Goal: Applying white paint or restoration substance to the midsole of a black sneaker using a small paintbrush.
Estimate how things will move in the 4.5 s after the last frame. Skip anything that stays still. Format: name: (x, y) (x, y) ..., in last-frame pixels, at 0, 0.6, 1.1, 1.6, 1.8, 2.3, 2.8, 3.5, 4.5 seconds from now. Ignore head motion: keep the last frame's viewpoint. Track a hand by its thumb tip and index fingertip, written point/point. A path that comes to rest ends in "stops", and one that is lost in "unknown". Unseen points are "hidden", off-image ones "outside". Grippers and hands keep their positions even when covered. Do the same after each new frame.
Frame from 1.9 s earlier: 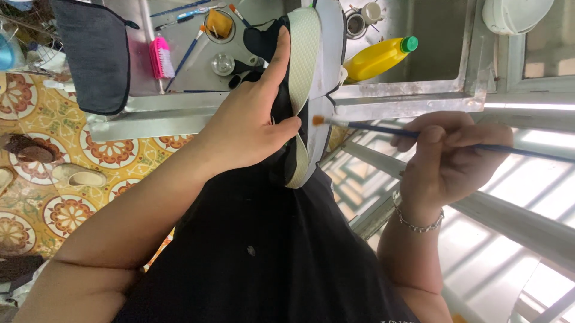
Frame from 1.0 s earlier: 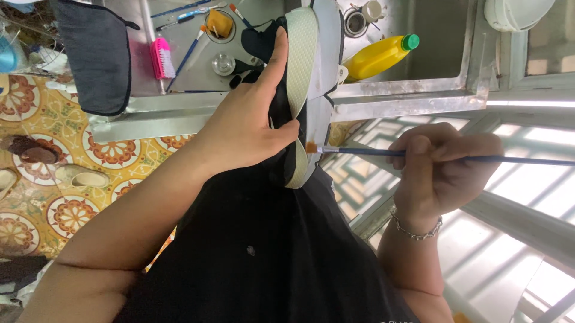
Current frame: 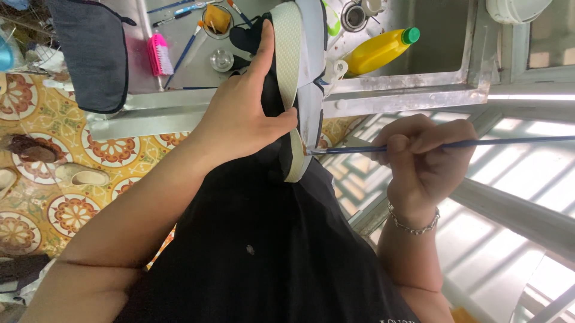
black sneaker with white sole: (287, 85) (286, 83) (292, 85) (299, 89) (303, 89) (266, 77) (296, 64) (350, 124) (341, 130)
long blue paintbrush: (440, 144) (438, 138) (434, 136) (451, 123) (452, 113) (426, 96) (352, 156) (433, 118) (418, 124)
left hand: (291, 116)/(263, 17) (304, 119)/(253, 20) (306, 119)/(265, 26) (291, 104)/(282, 44) (293, 108)/(292, 44) (261, 94)/(235, 15) (269, 78)/(260, 41) (336, 150)/(324, 50) (315, 122)/(331, 75)
right hand: (397, 135)/(423, 144) (390, 130)/(415, 139) (391, 128)/(414, 137) (428, 107)/(451, 115) (443, 97)/(458, 112) (457, 141)/(442, 135) (331, 133)/(369, 104) (424, 65)/(432, 51) (408, 79)/(415, 55)

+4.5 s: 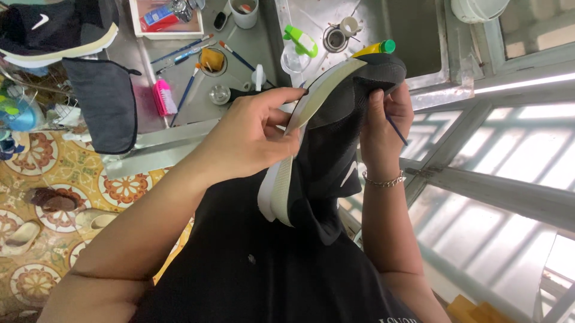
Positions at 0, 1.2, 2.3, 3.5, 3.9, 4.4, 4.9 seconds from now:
black sneaker with white sole: (323, 142) (313, 135) (300, 127) (277, 132) (278, 134) (281, 133) (297, 137)
long blue paintbrush: (394, 127) (421, 134) (421, 108) (345, 80) (355, 78) (397, 86) (406, 97)
left hand: (297, 138)/(306, 96) (283, 123)/(282, 79) (265, 129)/(263, 75) (235, 142)/(240, 76) (245, 135)/(249, 76) (239, 123)/(253, 82) (260, 115)/(276, 63)
right hand: (377, 89)/(379, 68) (340, 171)/(339, 157) (416, 101)/(429, 105) (328, 80)/(331, 74) (336, 78)/(340, 70) (391, 77)/(399, 71) (399, 87)/(405, 85)

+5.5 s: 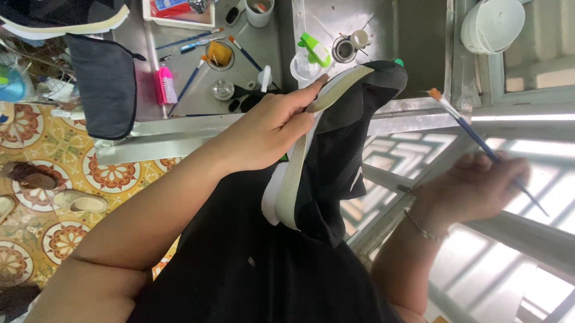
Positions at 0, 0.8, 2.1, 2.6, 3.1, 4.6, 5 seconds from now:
black sneaker with white sole: (325, 151) (340, 156) (344, 148) (345, 149) (346, 147) (314, 130) (296, 126)
long blue paintbrush: (490, 153) (459, 204) (461, 187) (457, 183) (458, 189) (481, 147) (397, 119)
left hand: (310, 117)/(327, 74) (328, 119)/(354, 82) (327, 123)/(353, 77) (319, 145)/(349, 80) (313, 140)/(346, 81) (275, 132)/(296, 97) (261, 137)/(274, 85)
right hand: (522, 166)/(507, 169) (458, 182)/(485, 196) (440, 167)/(472, 184) (446, 165)/(472, 181) (439, 166)/(467, 182) (494, 141)/(499, 145) (390, 109)/(401, 112)

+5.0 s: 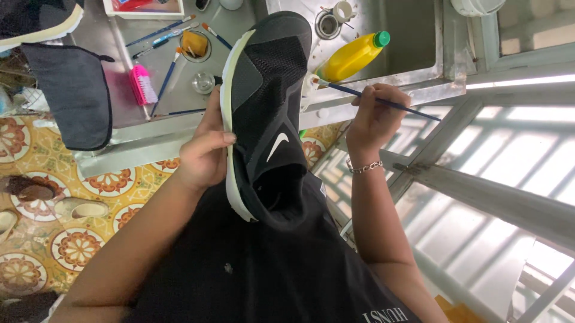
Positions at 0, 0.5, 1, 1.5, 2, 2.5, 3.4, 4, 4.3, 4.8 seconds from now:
black sneaker with white sole: (265, 121) (251, 125) (236, 112) (236, 114) (256, 113) (282, 113) (281, 115) stops
long blue paintbrush: (377, 100) (340, 82) (338, 81) (391, 84) (399, 100) (406, 172) (373, 199) (377, 194) (374, 204) (370, 212)
left hand: (226, 138)/(236, 79) (216, 148)/(243, 99) (194, 140)/(222, 94) (198, 135)/(214, 90) (219, 130)/(237, 80) (252, 125)/(265, 78) (253, 130)/(260, 80) (249, 109)/(266, 87) (264, 126)/(259, 81) (255, 128)/(260, 86)
right hand: (368, 90)/(380, 93) (326, 77)/(335, 76) (323, 78)/(331, 76) (387, 74)/(397, 78) (407, 92)/(414, 96) (419, 157)/(430, 171) (350, 176)/(384, 187) (359, 175)/(387, 183) (352, 187)/(383, 192) (343, 197)/(380, 201)

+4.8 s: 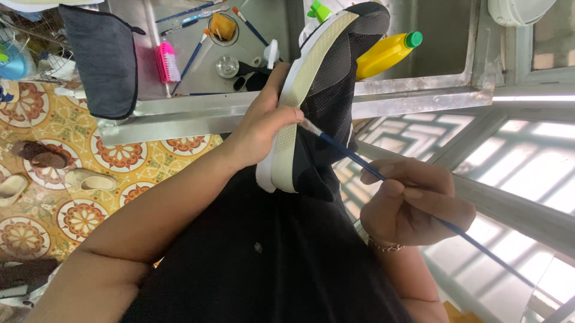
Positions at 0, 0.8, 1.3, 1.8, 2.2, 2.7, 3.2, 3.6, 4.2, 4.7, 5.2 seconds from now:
black sneaker with white sole: (318, 103) (321, 103) (323, 102) (322, 104) (320, 103) (320, 102) (318, 101) (309, 101) (314, 105) (300, 98) (293, 99)
long blue paintbrush: (417, 202) (418, 212) (423, 207) (428, 208) (438, 171) (430, 144) (417, 160) (403, 178) (407, 190) (478, 121) (402, 81)
left hand: (297, 112)/(304, 72) (298, 114)/(304, 72) (301, 115)/(307, 74) (300, 115)/(309, 77) (294, 110)/(301, 70) (294, 109)/(308, 71) (302, 103)/(294, 65) (281, 118)/(285, 67) (276, 123)/(294, 70) (261, 127)/(277, 66) (254, 133)/(271, 70)
right hand: (390, 185)/(426, 193) (389, 189)/(429, 203) (392, 184)/(433, 194) (395, 180)/(430, 193) (420, 149)/(447, 160) (421, 126)/(441, 135) (403, 144)/(419, 155) (377, 165)/(406, 169) (367, 171)/(401, 176) (491, 113)/(494, 117) (390, 72)/(399, 74)

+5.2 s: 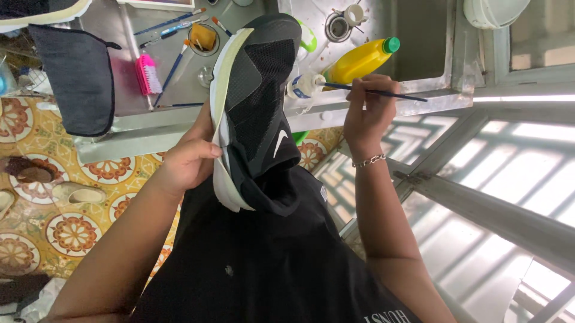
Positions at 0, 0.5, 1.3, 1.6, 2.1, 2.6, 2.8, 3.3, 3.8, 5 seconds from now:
black sneaker with white sole: (255, 117) (246, 119) (252, 117) (258, 115) (270, 118) (280, 133) (279, 135) (277, 139) (277, 138) (274, 132)
long blue paintbrush: (370, 92) (340, 79) (393, 89) (399, 93) (396, 102) (412, 134) (394, 143) (375, 176) (340, 198) (318, 162)
left hand: (212, 155)/(233, 87) (204, 163)/(218, 93) (211, 154)/(235, 111) (215, 148)/(243, 109) (227, 142)/(249, 98) (241, 138)/(269, 108) (242, 140)/(268, 121) (242, 146)/(271, 120) (236, 154)/(270, 116) (249, 143)/(271, 109)
right hand: (358, 82)/(367, 85) (324, 76)/(333, 76) (382, 78)/(394, 81) (401, 82)/(409, 89) (399, 92)/(407, 99) (454, 121)/(459, 130) (387, 120)/(403, 133) (339, 145)/(367, 156) (289, 170)/(316, 177) (274, 167)/(290, 162)

